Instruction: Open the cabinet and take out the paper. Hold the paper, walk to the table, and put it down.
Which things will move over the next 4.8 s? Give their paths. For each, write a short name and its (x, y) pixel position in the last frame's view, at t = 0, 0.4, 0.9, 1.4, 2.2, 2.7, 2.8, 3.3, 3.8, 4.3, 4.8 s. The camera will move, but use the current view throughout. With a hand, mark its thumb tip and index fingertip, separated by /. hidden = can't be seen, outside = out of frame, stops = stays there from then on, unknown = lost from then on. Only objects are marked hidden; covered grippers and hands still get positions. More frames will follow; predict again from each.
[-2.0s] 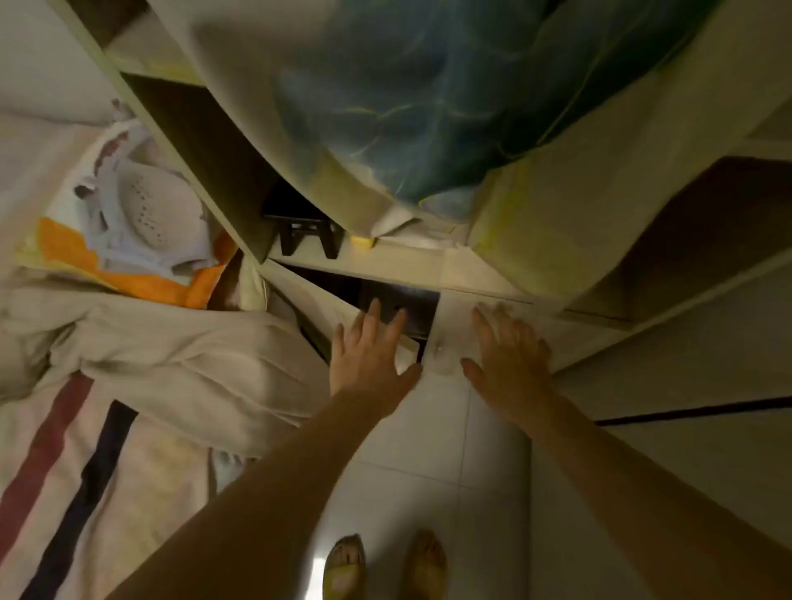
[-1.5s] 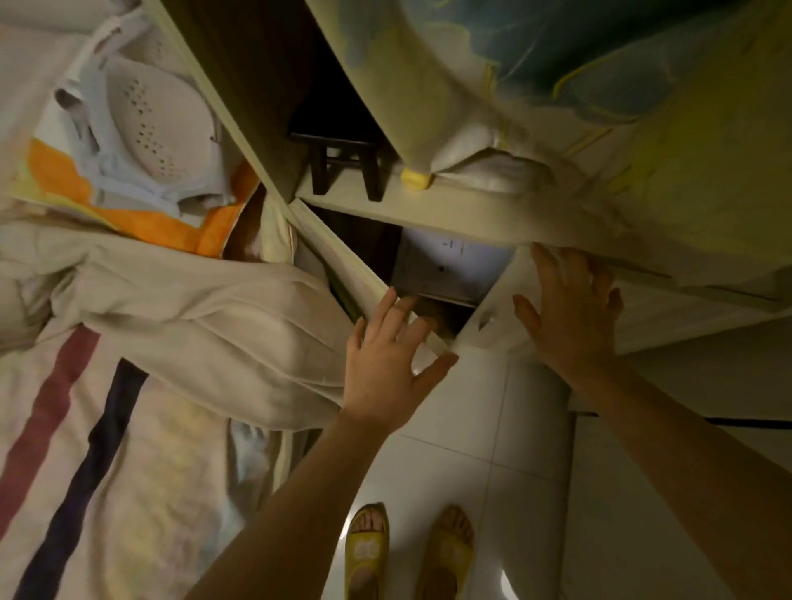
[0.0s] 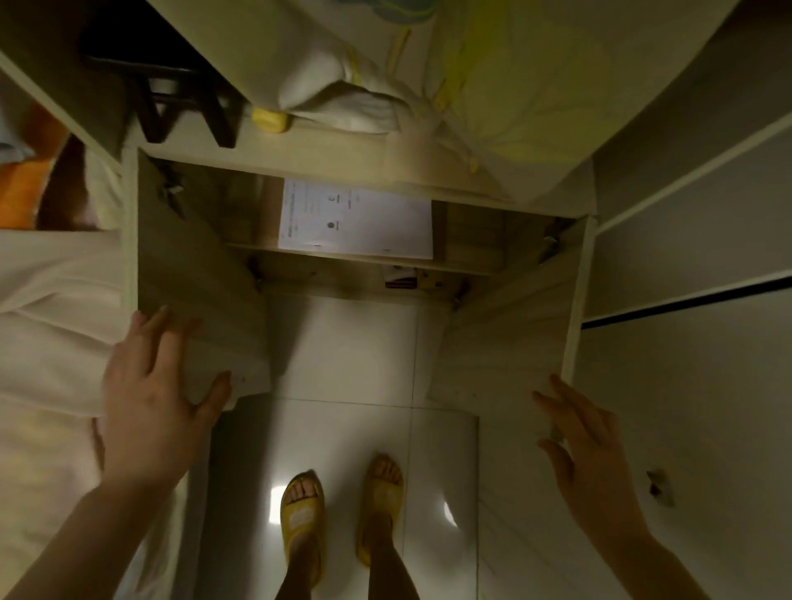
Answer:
stapled white printed paper: (356, 219) (356, 219) (356, 216) (355, 214) (355, 279) (357, 324) (352, 336) outside hidden hidden hidden
light wood cabinet door: (196, 285) (179, 291) (179, 291) (179, 291) (179, 291) (179, 291) (179, 291) hidden hidden hidden hidden
left hand: (228, 374)/(189, 321) (291, 349)/(265, 301) (309, 250)/(292, 215) (312, 247)/(295, 225) (298, 309)/(281, 276) (278, 366)/(253, 318) (264, 387)/(229, 334) unknown
right hand: (540, 446)/(532, 395) (463, 375)/(477, 331) (401, 254)/(415, 226) (390, 256)/(404, 233) (414, 295)/(430, 267) (441, 334)/(445, 298) (449, 344)/(452, 302) (327, 428)/(303, 355) unknown

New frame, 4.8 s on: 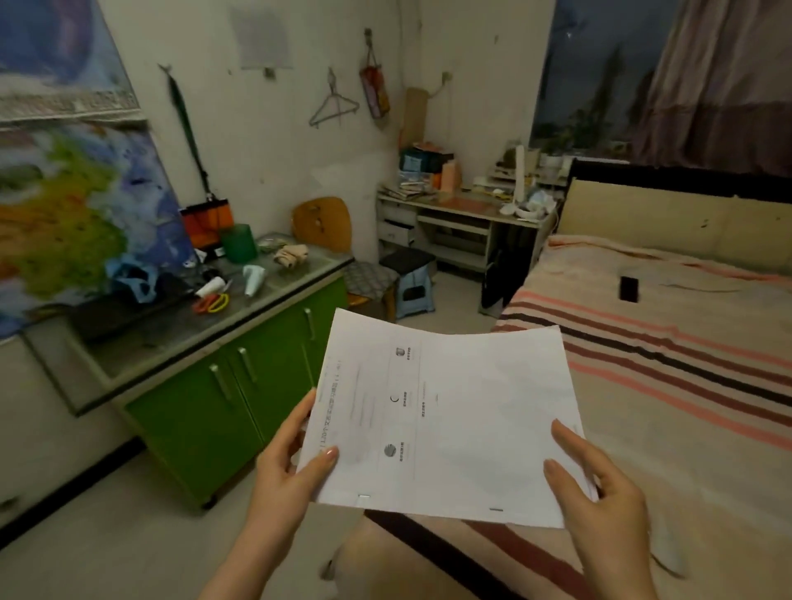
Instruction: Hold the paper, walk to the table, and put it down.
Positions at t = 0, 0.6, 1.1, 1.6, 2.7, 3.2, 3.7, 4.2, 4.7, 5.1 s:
stapled white printed paper: (443, 421) (271, 295) (309, 237) (366, 192) (449, 178) (458, 178) (460, 191) (460, 201) (460, 201) (468, 197)
left hand: (346, 450)/(318, 388) (213, 319)/(196, 283) (267, 248)/(262, 222) (335, 195)/(331, 184) (428, 177)/(426, 175) (439, 179)/(439, 176) (444, 189)/(442, 188) (443, 199)/(441, 197) (442, 199)/(440, 198) (470, 188)/(474, 183)
right hand: (540, 459)/(543, 420) (336, 316)/(338, 292) (349, 258)/(363, 241) (403, 200)/(413, 184) (470, 177)/(481, 167) (477, 178)/(485, 171) (477, 190)/(485, 185) (479, 200)/(488, 196) (478, 199)/(486, 197) (490, 184)/(497, 183)

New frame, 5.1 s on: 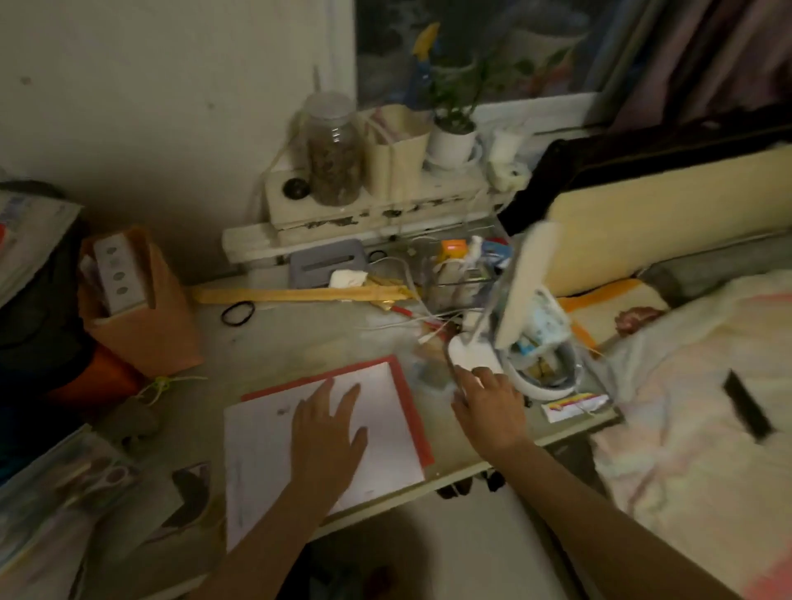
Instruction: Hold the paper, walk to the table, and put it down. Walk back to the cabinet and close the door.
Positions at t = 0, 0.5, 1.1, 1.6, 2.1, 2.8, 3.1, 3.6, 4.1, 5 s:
left hand: (369, 434)/(356, 393) outside unknown
right hand: (454, 396)/(459, 366) outside unknown

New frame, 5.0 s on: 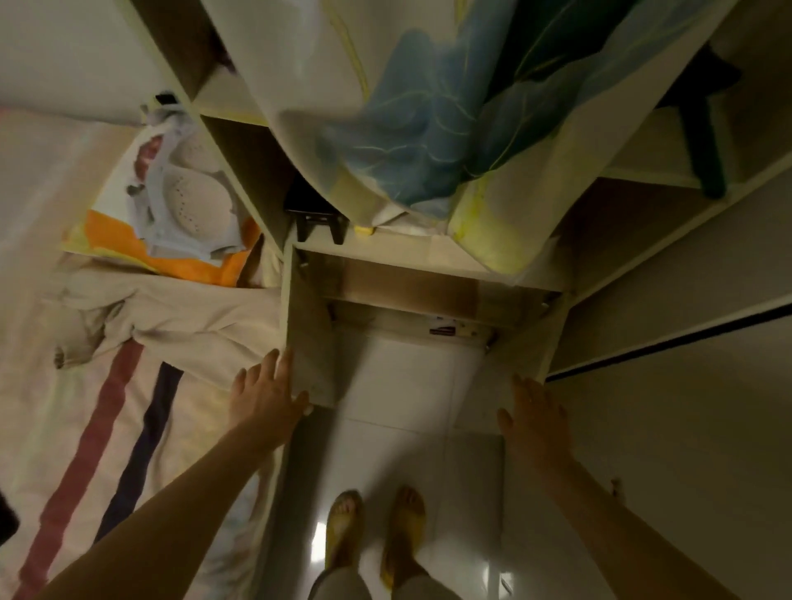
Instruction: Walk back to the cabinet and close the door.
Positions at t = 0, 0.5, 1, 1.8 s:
light wood cabinet door: (309, 334) (307, 333) (338, 307) (354, 289)
light wood cabinet door: (517, 369) (515, 376) (497, 347) (497, 315)
left hand: (313, 386)/(287, 339) (304, 387)/(282, 348) (365, 353)/(370, 309) (391, 309)/(396, 266)
right hand: (501, 405)/(518, 369) (516, 417)/(539, 379) (465, 381)/(488, 340) (442, 307)/(462, 272)

